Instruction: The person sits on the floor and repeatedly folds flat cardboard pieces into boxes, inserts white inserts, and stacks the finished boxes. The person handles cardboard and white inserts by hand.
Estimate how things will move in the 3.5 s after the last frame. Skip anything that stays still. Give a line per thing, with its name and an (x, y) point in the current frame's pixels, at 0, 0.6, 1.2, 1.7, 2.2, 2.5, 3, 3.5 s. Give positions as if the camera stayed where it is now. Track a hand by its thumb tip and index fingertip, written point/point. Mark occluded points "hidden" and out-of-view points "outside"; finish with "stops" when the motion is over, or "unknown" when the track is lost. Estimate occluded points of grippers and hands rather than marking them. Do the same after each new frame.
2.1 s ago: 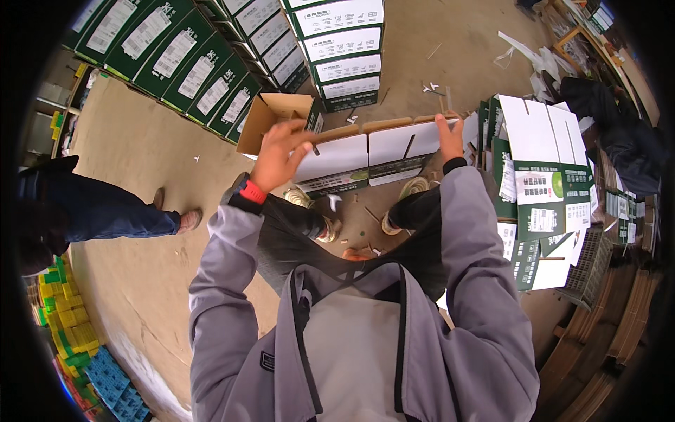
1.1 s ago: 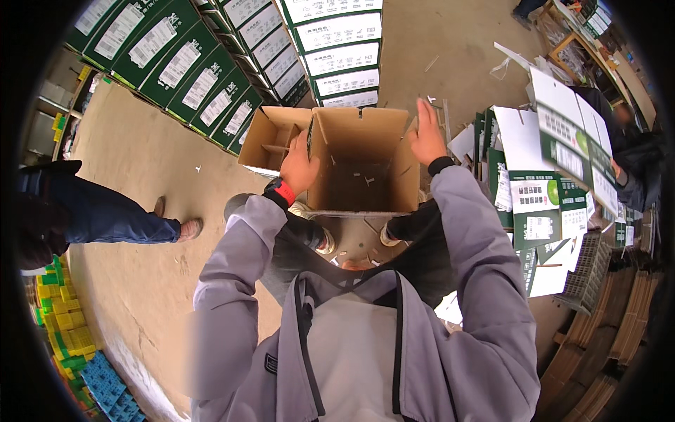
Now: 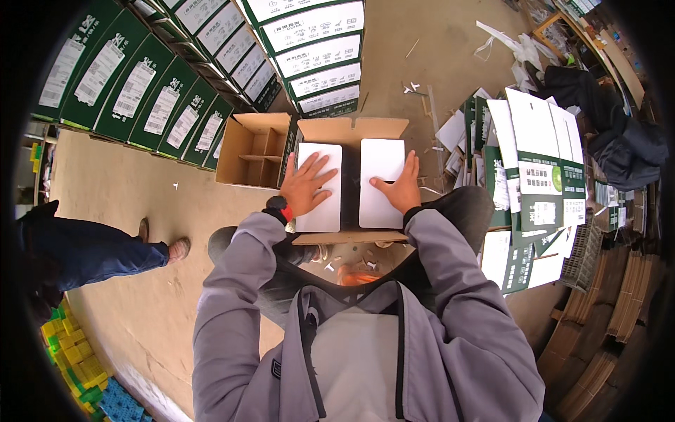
green and white cardboard box: (350, 185) (347, 190) (347, 181) (351, 173) (344, 163) (341, 166) (349, 169) (348, 168)
left hand: (329, 192)/(337, 171) (345, 199)/(351, 178) (281, 173)/(276, 170) (317, 199)/(305, 171) (331, 186)/(317, 167) (327, 179)/(298, 161) (349, 174)/(326, 156) (346, 176)/(339, 164)
right hand: (374, 179)/(409, 154) (362, 210)/(366, 192) (425, 167)/(422, 151) (398, 187)/(397, 154) (366, 166)/(385, 136) (360, 165)/(382, 142) (363, 170)/(375, 146) (346, 178)/(355, 155)

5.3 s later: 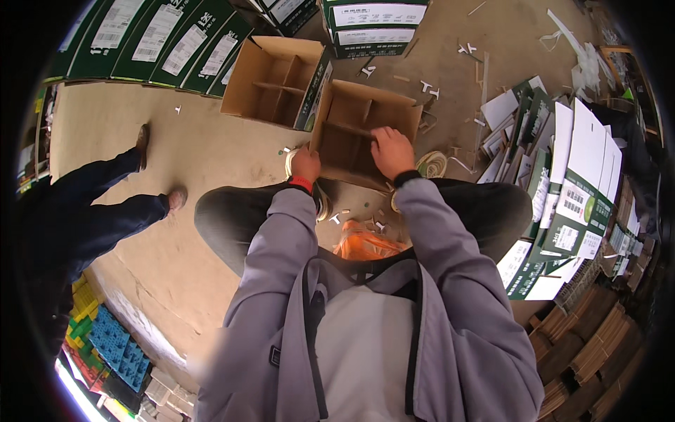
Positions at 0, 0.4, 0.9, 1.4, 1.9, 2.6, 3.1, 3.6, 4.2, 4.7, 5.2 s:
green and white cardboard box: (364, 135) (381, 148) (383, 141) (241, 64) (250, 66) (252, 70) (272, 60) (263, 74) stops
green and white cardboard box: (582, 190) (582, 190) (582, 190) (582, 190) (582, 190) (582, 190) (582, 184) (585, 197) (640, 191) (402, 145) (399, 162)
left hand: (318, 146)/(312, 144) (330, 158)/(325, 147) (331, 143)/(325, 142) (167, 90)/(172, 90) (186, 63)/(182, 66) (208, 100)/(201, 92) (298, 85)/(304, 58) (303, 104)/(290, 75) (353, 100)/(335, 61) (253, 148)/(272, 121) (278, 130)/(274, 113)
right hand: (380, 143)/(383, 131) (383, 160)/(383, 154) (384, 161)/(383, 147) (503, 152)/(503, 143) (504, 153)/(504, 146) (505, 144)/(507, 134) (545, 185)/(568, 196) (556, 228)/(562, 220) unknown

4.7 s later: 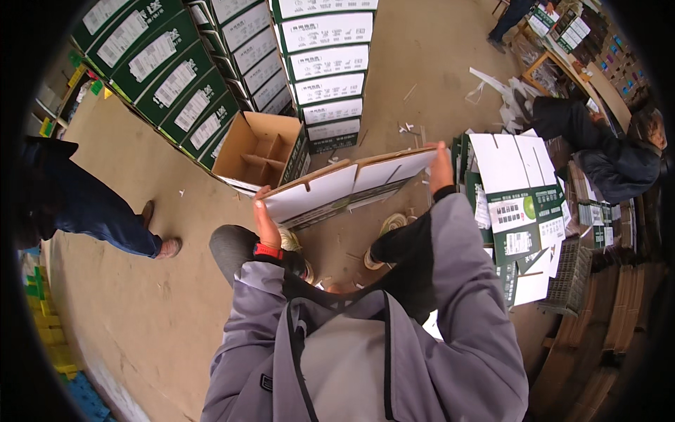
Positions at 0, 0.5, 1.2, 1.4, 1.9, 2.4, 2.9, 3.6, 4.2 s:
green and white cardboard box: (353, 188) (354, 201) (341, 204) (340, 203) (341, 196) (343, 201) (344, 192) stops
left hand: (254, 199)/(266, 186) (271, 191)/(266, 184) (267, 198)/(262, 193) (262, 198)/(258, 193) (265, 191)/(246, 182) (293, 188)/(285, 188) (298, 186)/(285, 191) (318, 204)/(314, 200) (341, 204)/(345, 187)
right hand: (441, 144)/(425, 147) (405, 194)/(401, 188) (399, 205)/(395, 192) (399, 201)/(394, 190) (394, 193)/(391, 176) (391, 196)/(394, 190) (406, 183)/(409, 186) (376, 195)/(386, 188) (369, 195)/(379, 166)

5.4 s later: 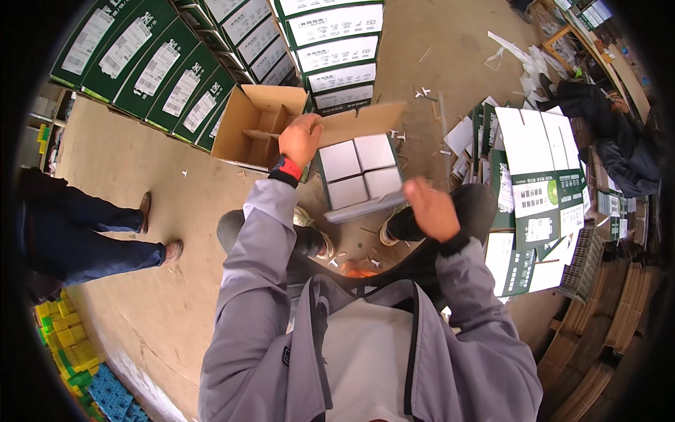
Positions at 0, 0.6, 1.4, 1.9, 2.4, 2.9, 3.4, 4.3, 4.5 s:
green and white cardboard box: (359, 170) (362, 182) (367, 171) (360, 175) (365, 177) (366, 178) (349, 185) (364, 192) (365, 191)
left hand: (319, 125)/(317, 116) (319, 201)/(312, 177) (349, 185)/(342, 157) (346, 183)/(326, 155) (366, 182)/(350, 158) (338, 164)/(335, 163) (301, 182)/(309, 185) (322, 206)/(316, 197) (323, 205)/(316, 196)
right hand: (407, 190)/(411, 186) (392, 228)/(418, 185) (386, 177)/(409, 150) (373, 175)/(398, 155) (377, 170)/(386, 157) (402, 167)/(399, 167) (393, 188)/(382, 204) (366, 193)/(366, 196) (367, 191)/(368, 196)

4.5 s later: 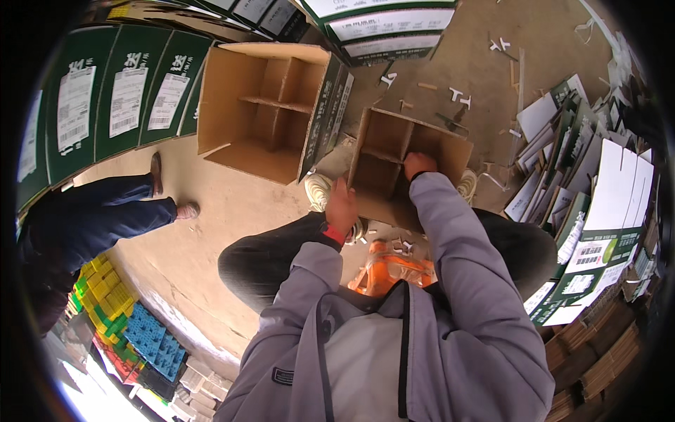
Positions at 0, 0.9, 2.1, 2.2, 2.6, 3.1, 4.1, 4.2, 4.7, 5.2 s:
green and white cardboard box: (408, 169) (400, 222) (211, 108) (226, 109) (236, 97) stops
green and white cardboard box: (606, 234) (606, 234) (606, 234) (606, 234) (606, 234) (605, 225) (605, 335) (536, 327) (410, 208) (417, 215)
left hand: (353, 188)/(346, 173) (256, 176)/(290, 153) (280, 176)/(284, 166) (285, 171)/(288, 164) (280, 159)/(280, 150) (324, 201)/(324, 191) (253, 367)/(209, 191) (259, 370)/(209, 237) (290, 192)/(262, 175) (356, 232)/(321, 194)
right hand: (409, 161)/(410, 165) (451, 311)/(479, 309) (219, 166)/(228, 156) (246, 174)/(252, 169) (275, 212)/(251, 184) (561, 226)/(587, 236) unknown

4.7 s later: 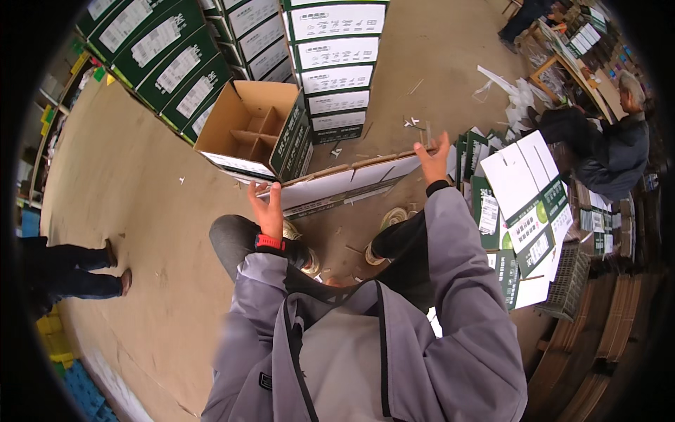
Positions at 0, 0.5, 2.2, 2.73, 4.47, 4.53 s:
green and white cardboard box: (350, 184) (354, 178) (346, 188) (350, 183) (344, 197) (343, 195)
left hand: (275, 185)/(255, 180) (317, 201)/(296, 179) (279, 177)/(299, 160) (314, 200)/(309, 199) (341, 177)/(346, 150) (337, 157)/(335, 128)
right hand: (416, 143)/(443, 132) (398, 164)/(402, 134) (394, 184)/(399, 164) (355, 212)/(371, 209) (377, 260)/(372, 241) (372, 260)/(366, 245)

